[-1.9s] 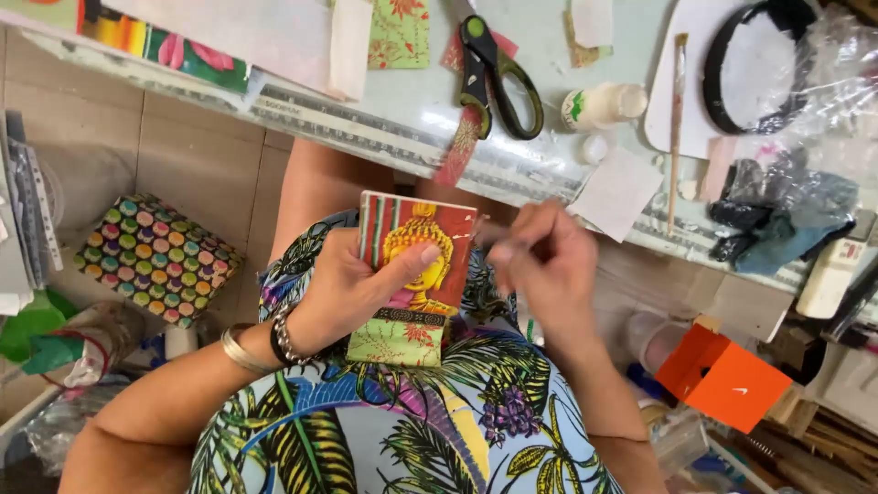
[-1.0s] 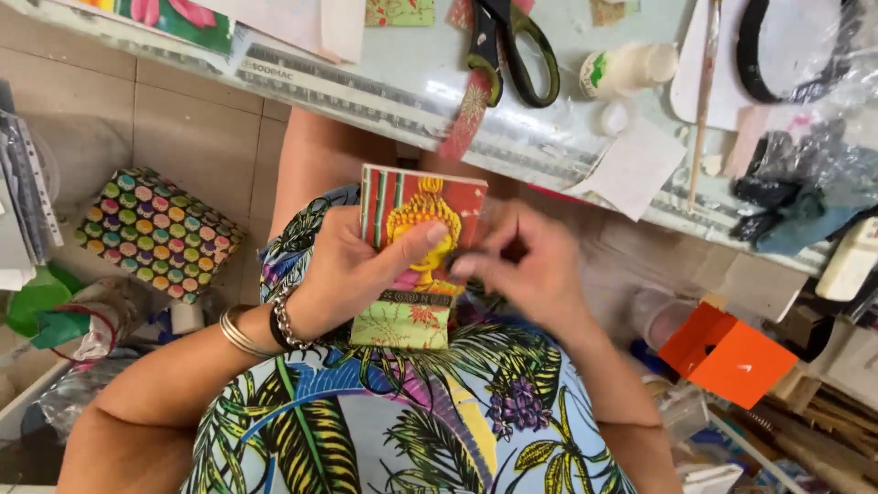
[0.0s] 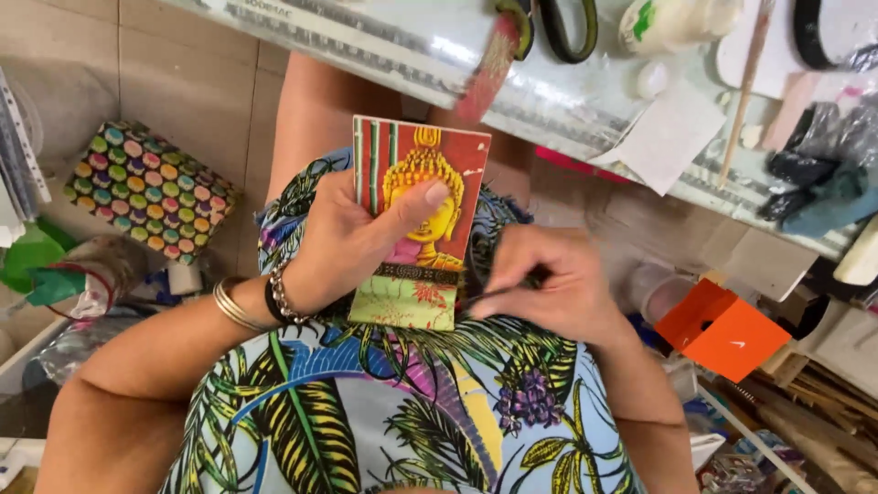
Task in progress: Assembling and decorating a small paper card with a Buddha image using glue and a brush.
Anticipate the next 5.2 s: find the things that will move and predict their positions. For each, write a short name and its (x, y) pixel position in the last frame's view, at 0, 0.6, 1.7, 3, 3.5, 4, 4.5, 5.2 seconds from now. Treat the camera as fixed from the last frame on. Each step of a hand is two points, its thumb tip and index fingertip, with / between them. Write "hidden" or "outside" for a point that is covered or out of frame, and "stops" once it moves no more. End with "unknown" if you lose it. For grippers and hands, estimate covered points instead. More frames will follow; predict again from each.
Buddha-decorated card stand: (414, 220) (412, 214) (401, 215) (387, 213) (362, 201) (351, 205) (349, 194) (322, 191)
small dark gray sandpaper piece: (480, 298) (460, 272) (479, 276) (483, 264) (512, 228) (491, 255) (460, 267) (478, 271)
left hand: (435, 189)/(428, 205) (434, 179)/(427, 198) (419, 166)/(421, 181) (390, 170)/(400, 178) (351, 163)/(360, 161) (332, 181)/(333, 174) (336, 172)/(325, 154) (302, 176)/(279, 137)
right hand: (472, 310)/(500, 295) (459, 290)/(487, 270) (471, 291)/(483, 277) (465, 280)/(483, 284) (494, 242)/(522, 241) (505, 260)/(494, 241) (477, 266)/(451, 254) (494, 285)/(485, 258)

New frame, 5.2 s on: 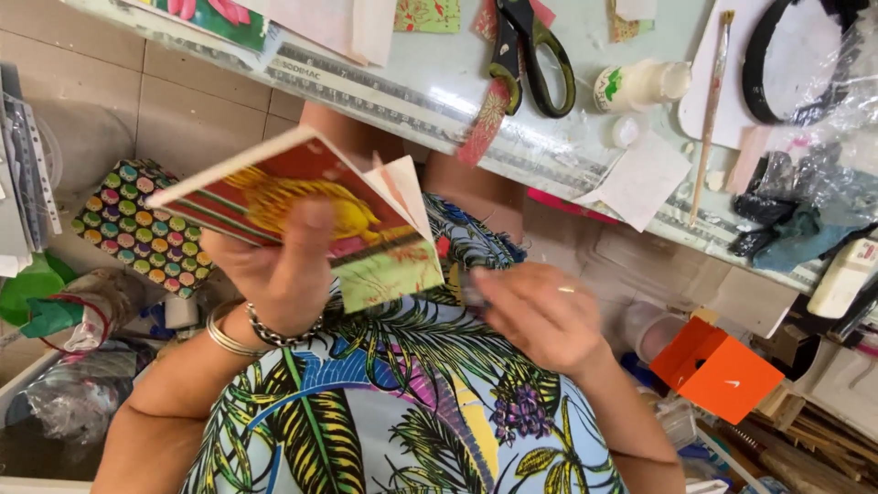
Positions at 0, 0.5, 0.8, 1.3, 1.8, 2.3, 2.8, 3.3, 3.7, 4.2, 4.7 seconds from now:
Buddha-decorated card stand: (333, 224) (340, 216) (343, 203) (347, 201) (349, 206) (350, 207) (349, 205) (351, 205) (353, 208) (357, 212) (361, 211)
small dark gray sandpaper piece: (472, 294) (525, 264) (496, 260) (471, 258) (484, 240) (465, 236) (467, 232) (481, 217) (464, 251) (465, 231) (478, 245)
left hand: (317, 211)/(298, 179) (316, 187)/(313, 179) (306, 162)/(324, 183) (312, 161)/(323, 177) (322, 164)/(321, 172) (329, 172)/(323, 170) (327, 166)/(330, 175) (331, 166)/(338, 181) (337, 170)/(344, 185) (339, 170)/(348, 175) (350, 171)/(361, 185)
right hand: (486, 306)/(478, 282) (515, 276)/(536, 258) (485, 270)/(474, 249) (458, 269)/(457, 268) (468, 261)/(464, 249) (454, 257)/(451, 254) (457, 258)/(454, 253) (466, 235)/(465, 235) (468, 264)/(461, 226) (466, 241)/(468, 228) (473, 240)/(451, 226)

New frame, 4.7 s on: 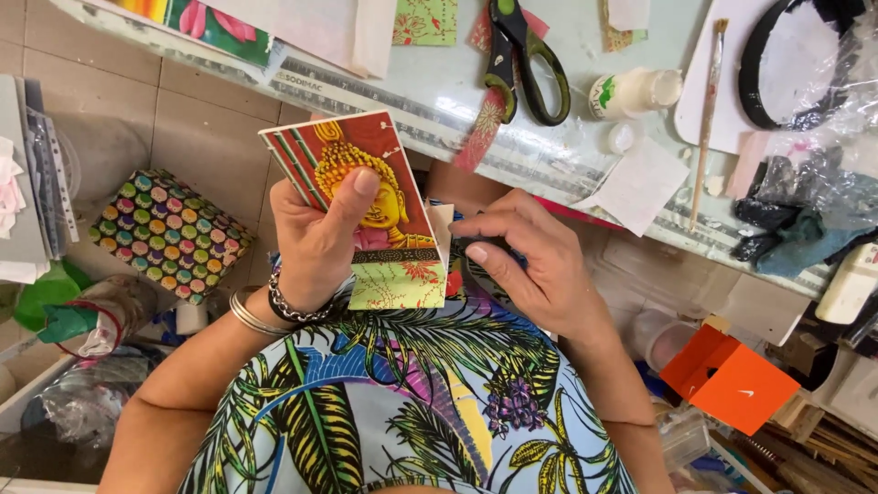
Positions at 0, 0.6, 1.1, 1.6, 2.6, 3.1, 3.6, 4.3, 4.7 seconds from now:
Buddha-decorated card stand: (369, 211) (372, 214) (376, 208) (374, 203) (373, 198) (372, 199) (375, 201) (372, 200) (364, 194)
small dark gray sandpaper piece: (480, 244) (493, 235) (492, 273) (500, 255) (494, 254) (490, 270) (486, 265) (488, 283) (489, 284)
left hand: (360, 173)/(370, 187) (371, 175)/(378, 191) (377, 167)/(383, 192) (376, 163)/(383, 181) (377, 157)/(381, 164) (377, 157)/(380, 176) (379, 161)/(383, 172) (378, 156)/(382, 180) (356, 155)/(368, 167)
right hand: (476, 239)/(454, 226) (469, 229)/(466, 222) (454, 264)/(452, 262) (470, 240)/(473, 239) (465, 234)/(471, 235) (453, 254)/(456, 257) (455, 247)/(459, 254) (451, 268)/(454, 267) (460, 255)/(460, 272)

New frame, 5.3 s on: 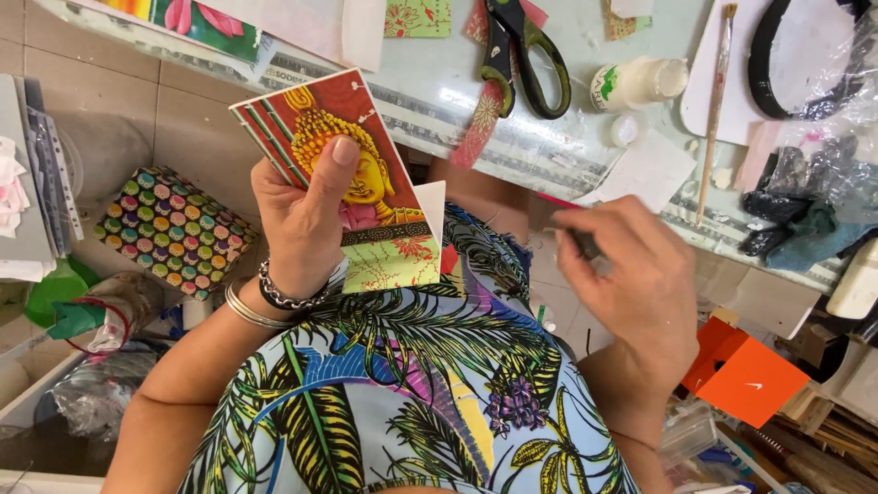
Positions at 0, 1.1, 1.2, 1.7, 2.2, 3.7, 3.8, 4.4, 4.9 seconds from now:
Buddha-decorated card stand: (348, 184) (343, 177) (346, 175) (352, 172) (329, 170) (396, 171) stops
small dark gray sandpaper piece: (582, 242) (498, 277) (475, 266) (486, 285) (567, 220) (507, 220) (507, 224) (478, 228) (520, 237)
left hand: (337, 140)/(347, 146) (329, 143)/(336, 142) (334, 140)/(341, 139) (348, 144)/(355, 143) (329, 142)/(324, 120) (447, 218)/(400, 112) (447, 217)/(393, 103) (452, 220)/(400, 110) (448, 217)/(395, 102)
right hand: (559, 223)/(558, 221) (502, 275)/(498, 285) (488, 268)/(486, 280) (467, 291)/(480, 281) (577, 224)/(582, 198) (496, 227)/(510, 203) (498, 229)/(524, 194) (463, 230)/(503, 224) (513, 240)/(557, 236)

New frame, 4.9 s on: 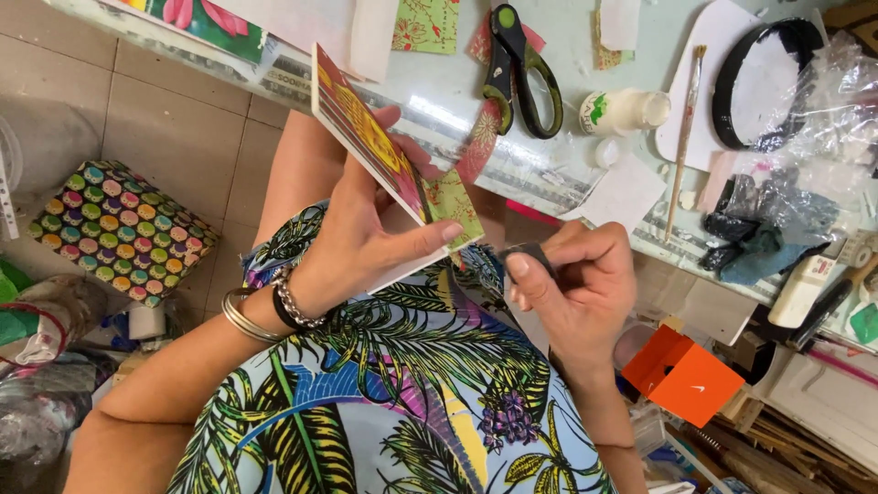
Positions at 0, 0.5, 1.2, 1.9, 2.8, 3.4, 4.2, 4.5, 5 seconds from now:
small dark gray sandpaper piece: (525, 259) (488, 254) (478, 243) (474, 251) (522, 273) (518, 264) (513, 251) (505, 241) (504, 243)
right hand: (518, 262)/(561, 260) (484, 260)/(522, 254) (465, 243)/(504, 244) (467, 252)/(502, 255) (508, 248)/(515, 236) (500, 243)/(490, 252) (512, 258)/(537, 242) (506, 242)/(525, 225) (491, 249)/(511, 229)

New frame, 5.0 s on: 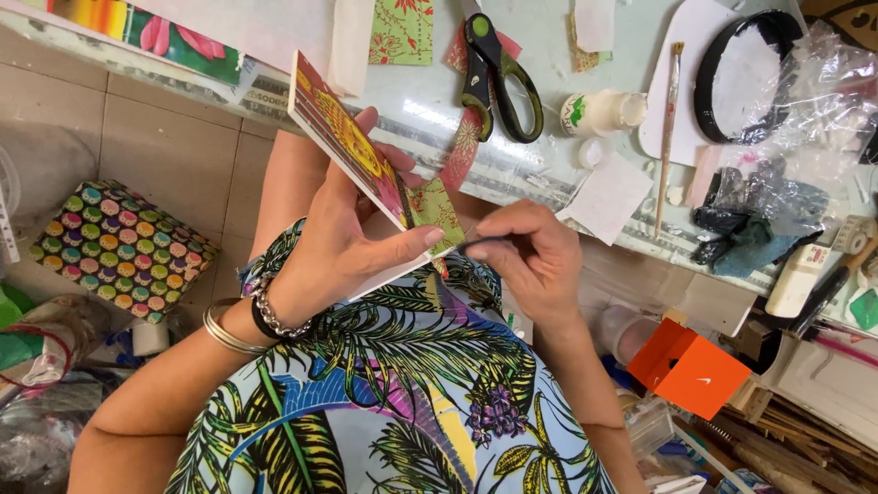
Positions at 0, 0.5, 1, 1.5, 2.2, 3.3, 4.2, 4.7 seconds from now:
small dark gray sandpaper piece: (483, 244) (500, 247) (457, 263) (457, 264) hidden hidden hidden hidden
right hand: (472, 251)/(489, 231) (493, 250)/(508, 233) (455, 266)/(482, 244) (450, 264)/(476, 252) (460, 251)/(451, 253) (484, 246)/(492, 248) (458, 253)/(461, 235) (479, 254)/(472, 246)

